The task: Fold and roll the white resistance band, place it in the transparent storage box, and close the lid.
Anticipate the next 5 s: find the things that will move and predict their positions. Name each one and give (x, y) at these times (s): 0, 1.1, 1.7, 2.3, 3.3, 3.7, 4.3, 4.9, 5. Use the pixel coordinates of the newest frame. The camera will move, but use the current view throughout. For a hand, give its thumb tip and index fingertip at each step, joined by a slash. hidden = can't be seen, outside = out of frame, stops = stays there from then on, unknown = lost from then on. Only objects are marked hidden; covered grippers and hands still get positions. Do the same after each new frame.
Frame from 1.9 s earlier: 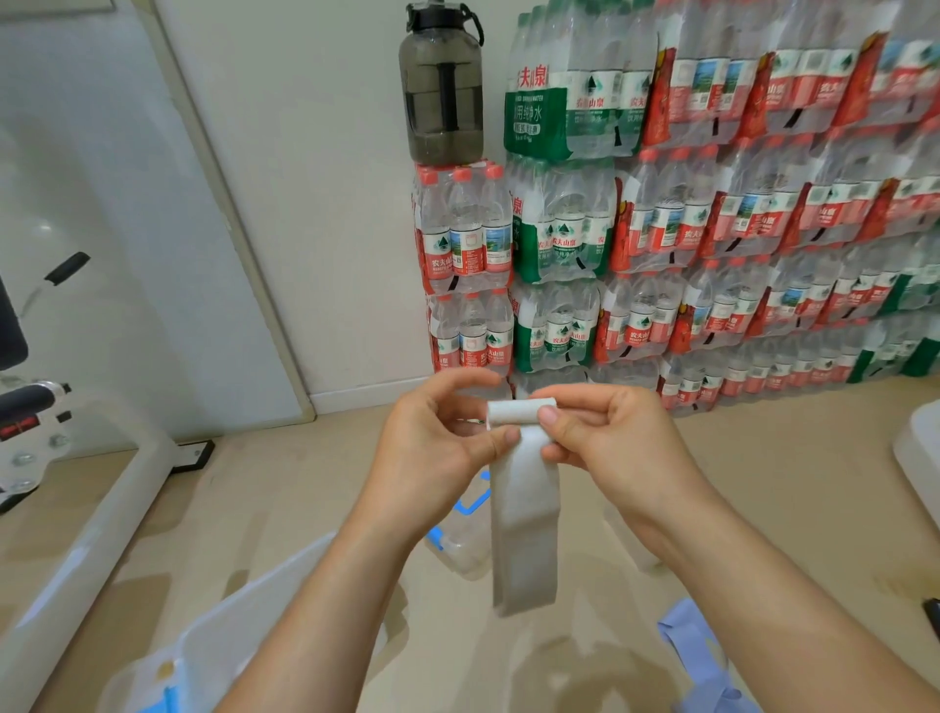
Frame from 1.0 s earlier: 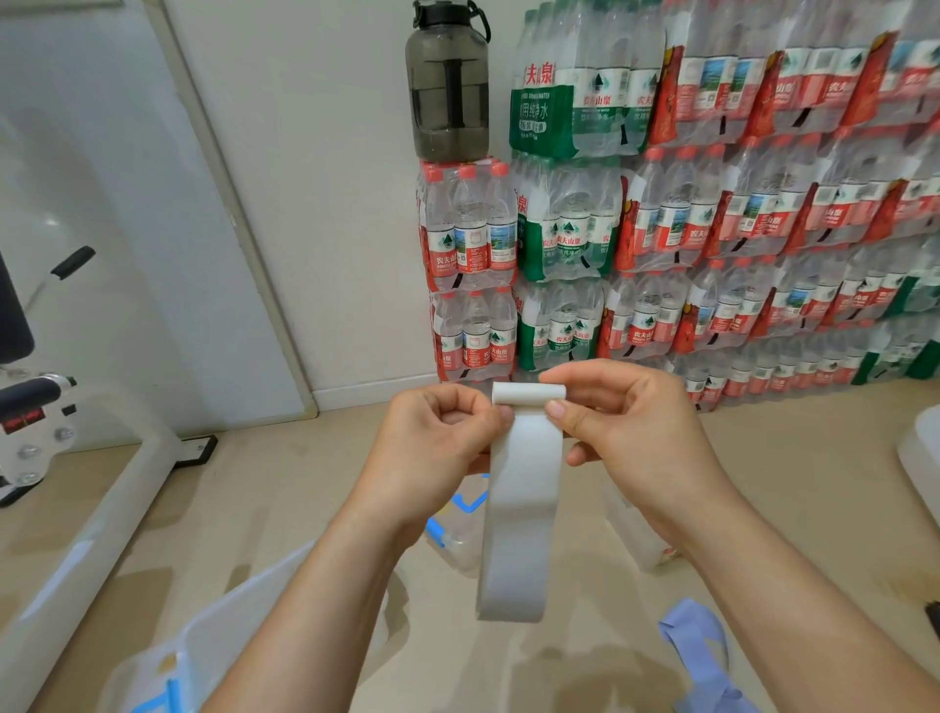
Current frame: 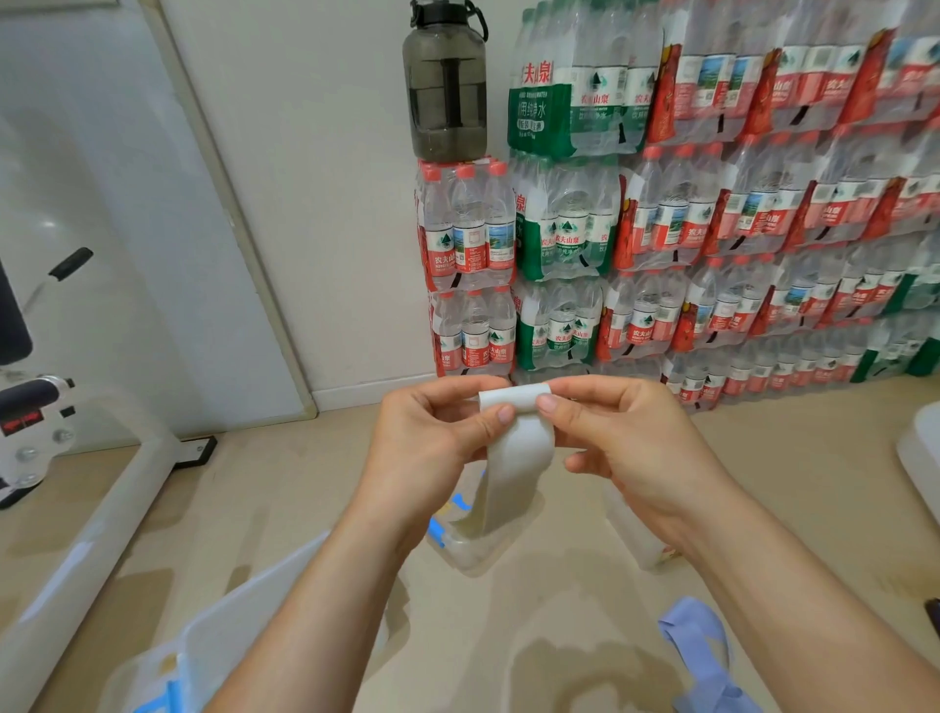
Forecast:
white resistance band: (513, 454) (541, 485) (558, 491) (552, 502) (540, 500) (542, 495) (545, 485) (537, 523) (540, 500)
left hand: (512, 411)/(512, 387) (535, 451)/(509, 411) (551, 522)/(566, 417) (534, 524)/(553, 418) (495, 520)/(528, 427) (524, 513)/(538, 401) (548, 516)/(547, 389) (516, 528)/(549, 420) (532, 514)/(545, 402)
right hand: (538, 402)/(533, 390) (532, 399)/(509, 404) (535, 431)/(504, 431) (517, 452)/(515, 425) (508, 456)/(508, 483) (502, 443)/(488, 466) (526, 429)/(500, 452) (504, 458)/(495, 491) (518, 435)/(496, 479)

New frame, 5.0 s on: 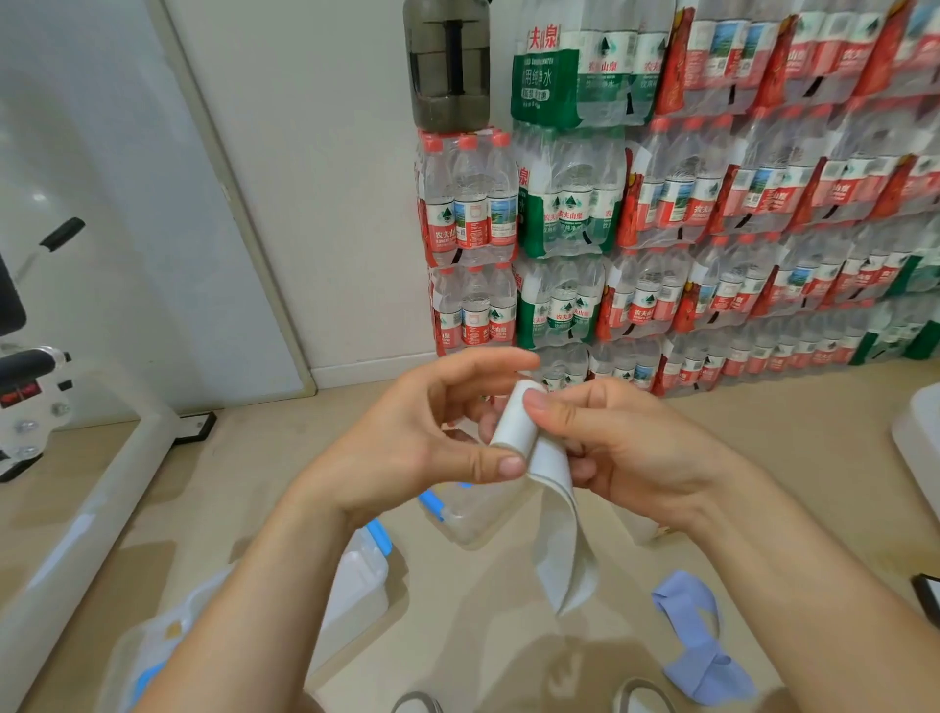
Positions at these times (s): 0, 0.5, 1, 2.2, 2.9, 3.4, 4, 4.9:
white resistance band: (543, 468) (534, 450) (540, 480) (529, 470) (534, 477) (551, 415) (526, 463) (533, 435)
left hand: (535, 480)/(550, 371) (517, 485)/(532, 369) (501, 494)/(537, 402) (495, 496)/(528, 403) (492, 477)/(538, 428) (564, 431)/(554, 346) (524, 510)/(559, 406) (534, 493)/(559, 380)
right hand: (523, 402)/(500, 447) (518, 402)/(504, 445) (499, 431)/(500, 456) (528, 459)/(520, 465) (491, 429)/(535, 479) (528, 369)/(530, 407) (518, 442)/(491, 461) (533, 402)/(493, 427)

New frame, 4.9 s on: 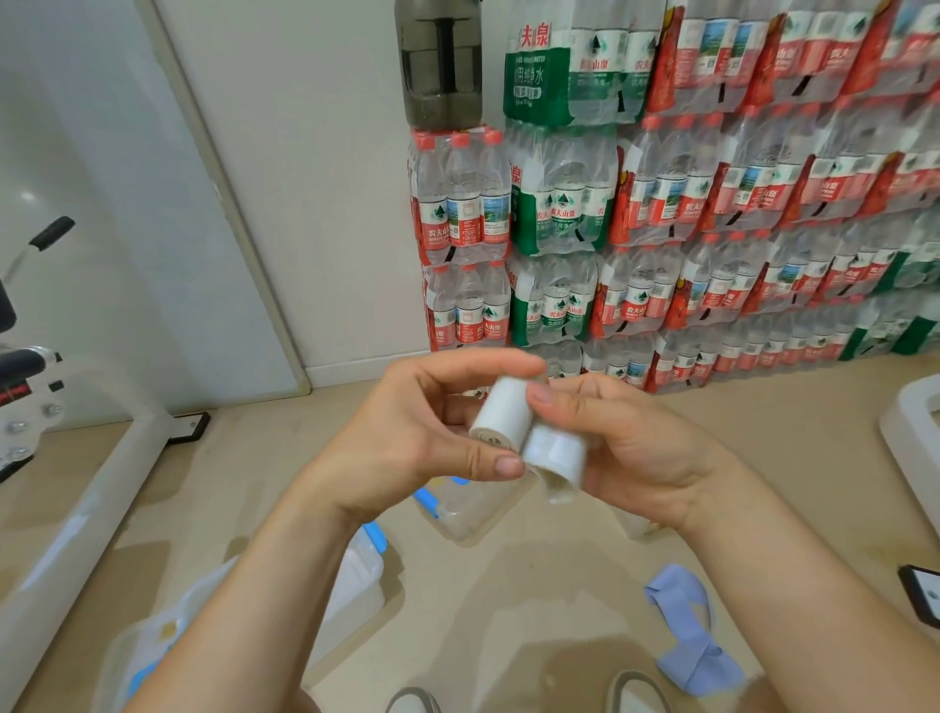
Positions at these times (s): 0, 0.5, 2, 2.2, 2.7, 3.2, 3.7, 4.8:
white resistance band: (521, 429) (502, 414) (508, 401) (512, 397) (514, 371) (519, 383) (611, 432) (842, 425)
left hand: (522, 486)/(547, 375) (499, 467)/(526, 365) (527, 459)/(541, 353) (537, 416)/(533, 360) (512, 366)/(509, 344) (501, 395)/(514, 365) (621, 482)/(624, 326) (838, 473)/(807, 432)
right hand: (521, 396)/(483, 422) (526, 427)/(529, 376) (497, 419)/(519, 333) (501, 422)/(522, 305) (519, 394)/(509, 363) (525, 383)/(516, 363) (586, 448)/(593, 356) (823, 445)/(818, 399)

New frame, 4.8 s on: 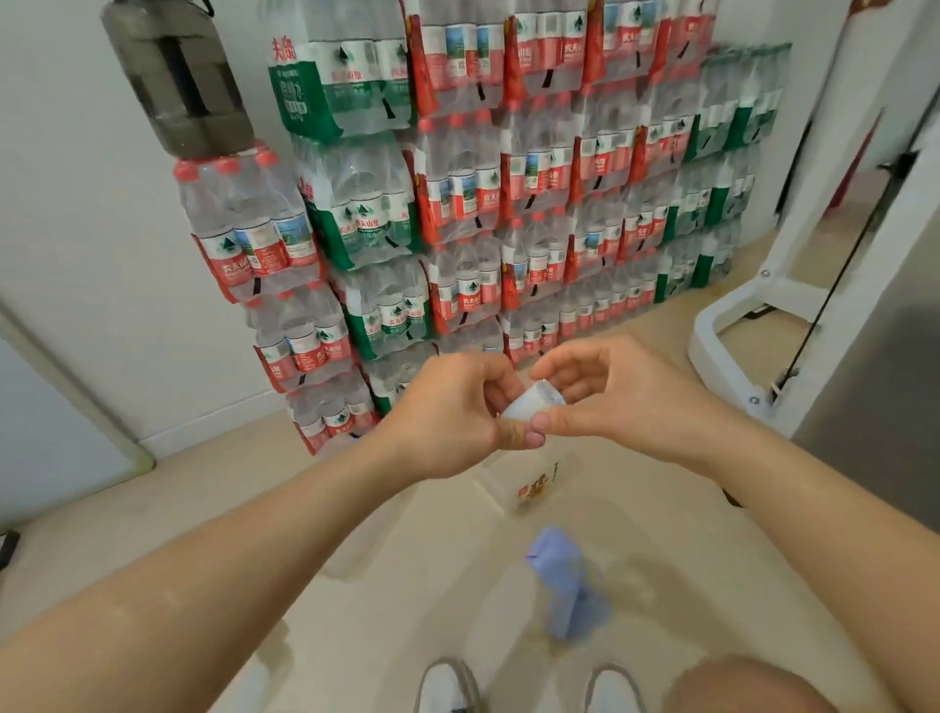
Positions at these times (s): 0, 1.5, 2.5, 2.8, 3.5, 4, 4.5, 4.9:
white resistance band: (535, 403) (484, 470) stops
transparent lid with yellow sticker: hidden (500, 399) (500, 399) (500, 399) (500, 399) (510, 403) (516, 401) (541, 357)
left hand: (552, 442)/(528, 411) (473, 447)/(469, 435) (470, 449)/(468, 436) (466, 447)/(466, 435) (450, 403)/(457, 403) (479, 410)/(481, 411) (483, 408)/(482, 401) (503, 353)/(502, 347)
right hand: (526, 424)/(523, 381) (487, 470)/(482, 470) (483, 464)/(487, 455) (484, 459)/(487, 452) (532, 365)/(534, 374) (540, 401)/(542, 408) (548, 400)/(549, 402) (580, 370)/(585, 357)

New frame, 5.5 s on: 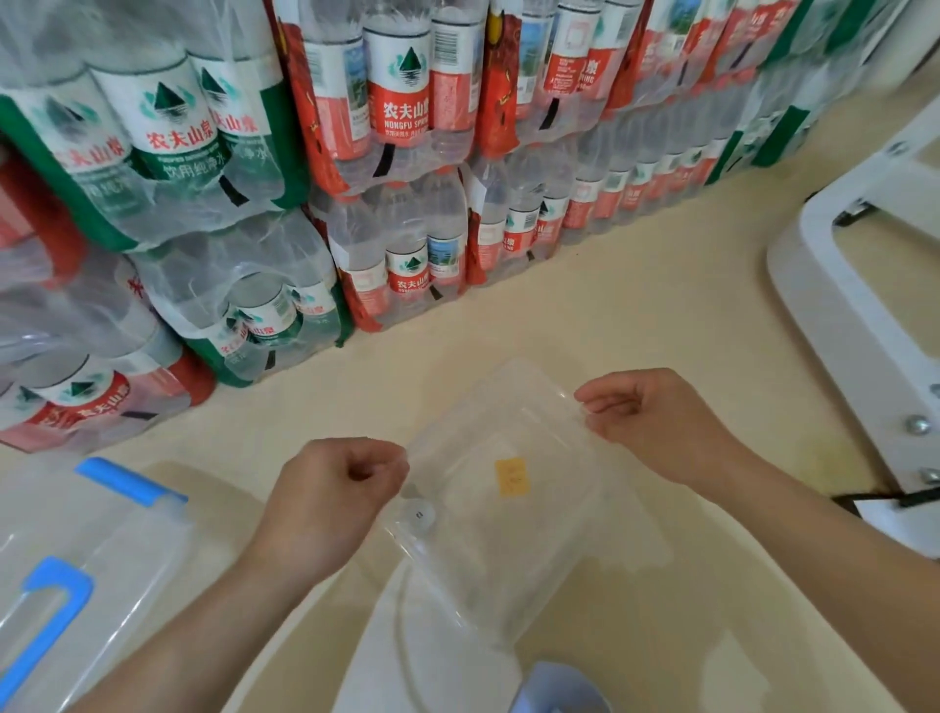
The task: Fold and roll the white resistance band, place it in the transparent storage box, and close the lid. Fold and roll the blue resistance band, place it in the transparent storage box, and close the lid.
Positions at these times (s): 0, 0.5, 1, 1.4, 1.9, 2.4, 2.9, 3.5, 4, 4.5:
transparent lid with yellow sticker: (508, 485) (497, 483) (498, 483) (498, 482) (489, 491) (491, 490) (497, 473) stops
blue resistance band: (558, 691) (558, 691) (558, 691) (558, 691) (558, 691) (558, 691) (558, 691) (558, 691) outside outside
left hand: (405, 463)/(412, 479) (393, 449)/(404, 463) (397, 449)/(405, 450) (404, 435)/(420, 424) (527, 351)/(501, 386) (500, 360)/(484, 359) (465, 606)/(454, 635) (456, 588)/(455, 616) outside outside
right hand: (592, 420)/(574, 400) (574, 420)/(558, 408) (567, 427)/(559, 418) (567, 432)/(561, 425) (615, 471)/(613, 485) (606, 465)/(604, 477) (529, 700)/(487, 632) (586, 595)/(549, 579) outside outside

